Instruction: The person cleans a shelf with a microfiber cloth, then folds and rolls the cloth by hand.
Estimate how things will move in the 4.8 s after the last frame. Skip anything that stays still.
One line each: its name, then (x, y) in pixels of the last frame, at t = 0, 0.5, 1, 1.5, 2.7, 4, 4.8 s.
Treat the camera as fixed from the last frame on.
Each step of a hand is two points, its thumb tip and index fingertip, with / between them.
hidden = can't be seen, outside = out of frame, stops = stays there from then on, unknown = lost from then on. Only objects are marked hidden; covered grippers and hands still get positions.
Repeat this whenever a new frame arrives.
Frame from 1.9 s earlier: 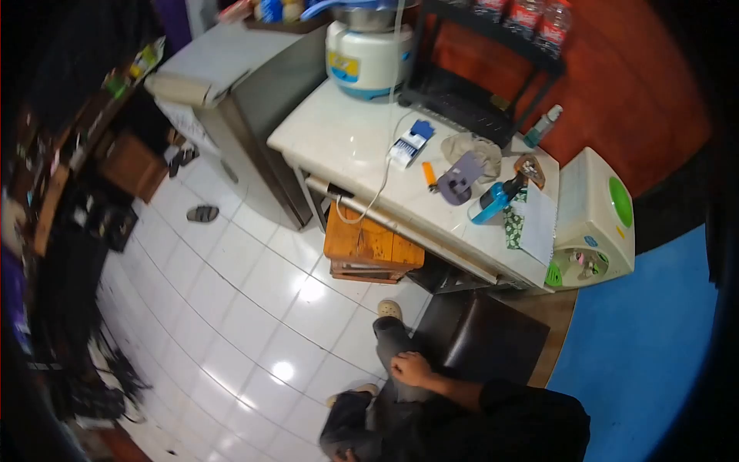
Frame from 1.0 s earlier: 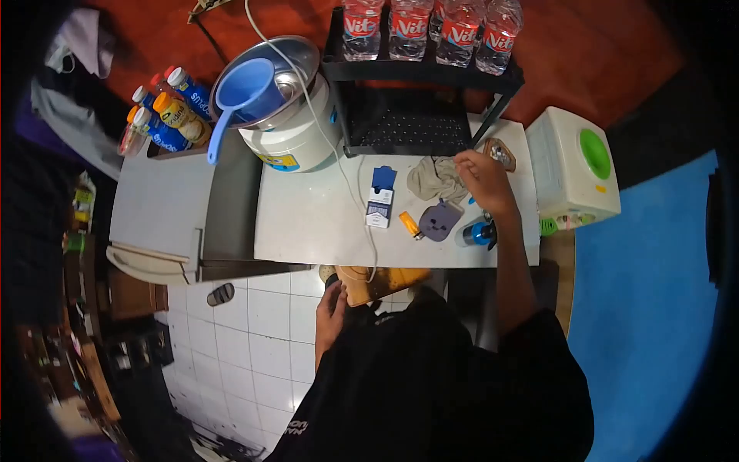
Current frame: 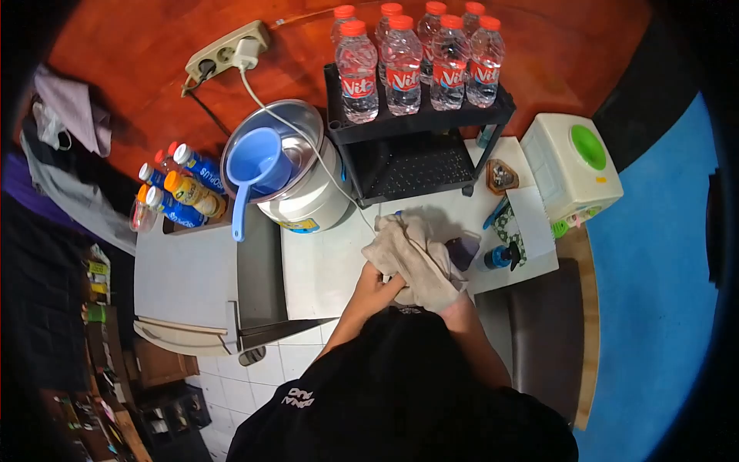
beige cleaning cloth: (413, 260) (435, 188) (397, 193) (393, 188) (432, 183) stops
left hand: (408, 271)/(400, 239) (395, 226)/(388, 210) (365, 188)/(363, 188) (367, 193)/(364, 190) (366, 193)/(362, 197) stops
right hand: (426, 257)/(419, 239) (444, 184)/(434, 169) (350, 161)/(360, 154) (356, 174)/(362, 161) (429, 143)/(436, 141) (434, 155)/(437, 156) (438, 155)/(442, 158)

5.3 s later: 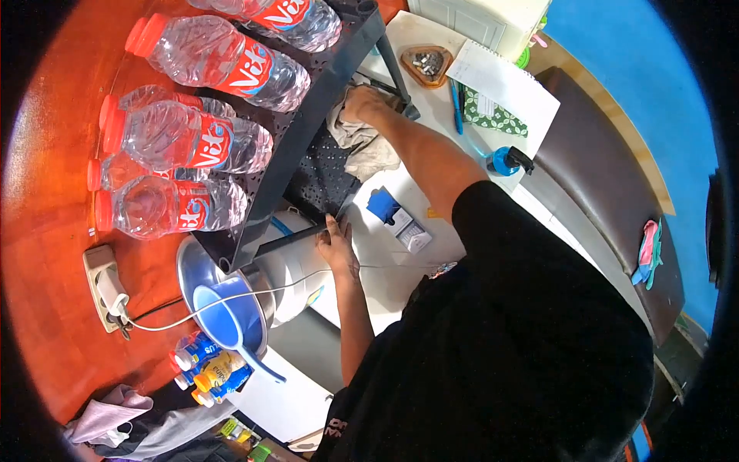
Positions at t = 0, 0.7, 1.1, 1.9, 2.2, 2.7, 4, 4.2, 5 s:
beige cleaning cloth: (361, 135) (360, 139) (358, 157) (351, 161) (347, 156) (369, 121) (374, 113) (372, 116) (367, 133)
right hand: (345, 109)/(350, 103) (314, 162)/(311, 151) (318, 202)/(315, 194) (341, 216)/(338, 202) (353, 215)/(342, 189) (388, 123)/(375, 111) (381, 116)/(367, 101) (385, 124)/(372, 109) (363, 178)/(356, 168)

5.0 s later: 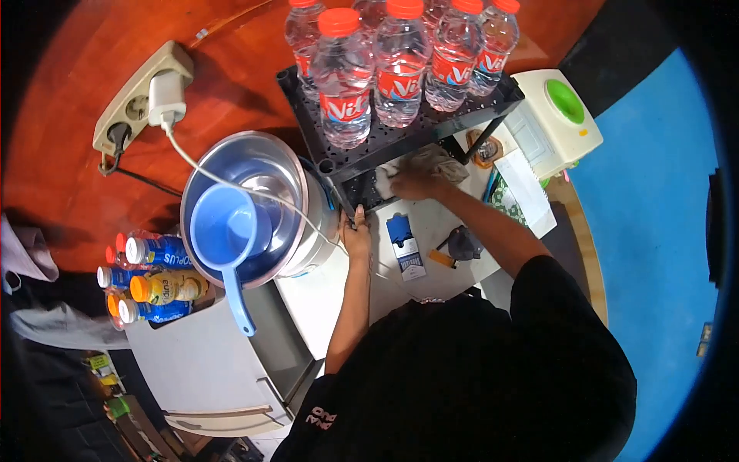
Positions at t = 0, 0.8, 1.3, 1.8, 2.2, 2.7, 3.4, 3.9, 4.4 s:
beige cleaning cloth: (423, 167) (421, 161) (390, 168) (386, 173) (385, 173) (387, 174) (389, 174) (386, 171) (414, 163)
right hand: (398, 199)/(395, 189) (356, 180)/(350, 172) (317, 181)/(317, 172) (336, 203)/(333, 192) (338, 199)/(337, 186) unknown

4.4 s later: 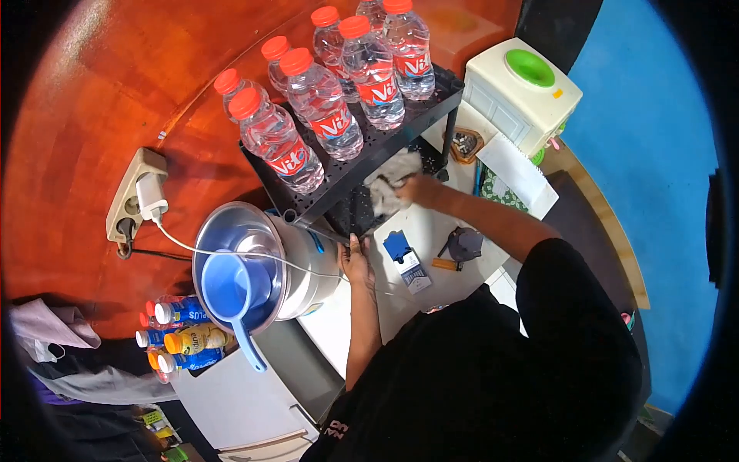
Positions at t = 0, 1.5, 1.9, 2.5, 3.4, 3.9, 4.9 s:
beige cleaning cloth: (391, 181) (407, 179) hidden hidden hidden (374, 200) (376, 202)
left hand: (351, 235)/(346, 233) (352, 235)/(342, 232) (353, 236)/(342, 236) (357, 232)/(340, 230) (347, 224)/(339, 224) (340, 221)/(335, 219) (338, 222)/(336, 222)
right hand: (399, 201)/(394, 193) (414, 169)/(407, 163) (394, 129)/(398, 115) (408, 136)/(408, 125) (394, 163)/(395, 153) (347, 220)/(342, 210) (340, 227)/(334, 223)

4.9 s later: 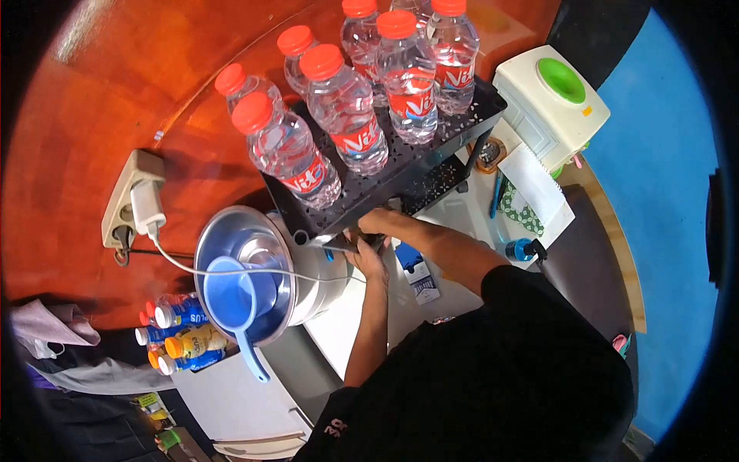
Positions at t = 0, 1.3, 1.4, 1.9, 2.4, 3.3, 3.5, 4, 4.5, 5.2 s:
beige cleaning cloth: (390, 206) (494, 420) (492, 431) (463, 419) (406, 391) hidden hidden hidden hidden (441, 380)
left hand: (350, 228)/(347, 225) (413, 264)/(412, 246) (466, 332)/(471, 307) (464, 386)/(479, 367) (412, 350)/(410, 328) (574, 424)/(574, 421) (588, 412)/(587, 410) (604, 374)/(605, 372) (599, 365)/(601, 367) (605, 357)/(609, 356)
right hand: (351, 230)/(345, 224) (469, 374)/(480, 354) (475, 393)/(489, 376) (423, 394)/(439, 365) (464, 405)/(468, 394) (584, 435)/(582, 432) (591, 427)/(587, 425) (573, 392)/(569, 392) (575, 358)/(570, 358) (587, 329)/(588, 319)

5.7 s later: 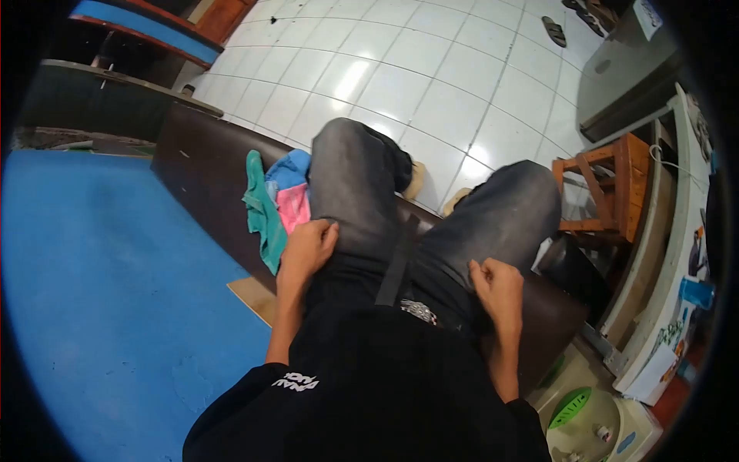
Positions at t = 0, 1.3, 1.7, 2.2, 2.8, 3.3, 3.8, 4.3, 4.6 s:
teal microfiber cloth: (263, 214) (362, 170) (521, 156) (510, 234) (505, 231) (501, 230) (500, 230) (493, 232) (498, 225)
left hand: (337, 226)/(327, 235) (403, 212)/(424, 190) (430, 114)/(439, 107) (438, 270)/(459, 252) (502, 249)/(514, 211) (502, 249)/(513, 213) (546, 224)/(558, 203) (472, 189)/(469, 179) (511, 168)/(510, 153)
right hand: (473, 262)/(487, 275) (425, 221)/(421, 183) (612, 161)/(612, 142) (542, 320)/(545, 303) (538, 208)/(548, 195) (538, 206)/(549, 195) (545, 210)/(558, 200) (546, 215)/(561, 211) (512, 211)/(527, 190)

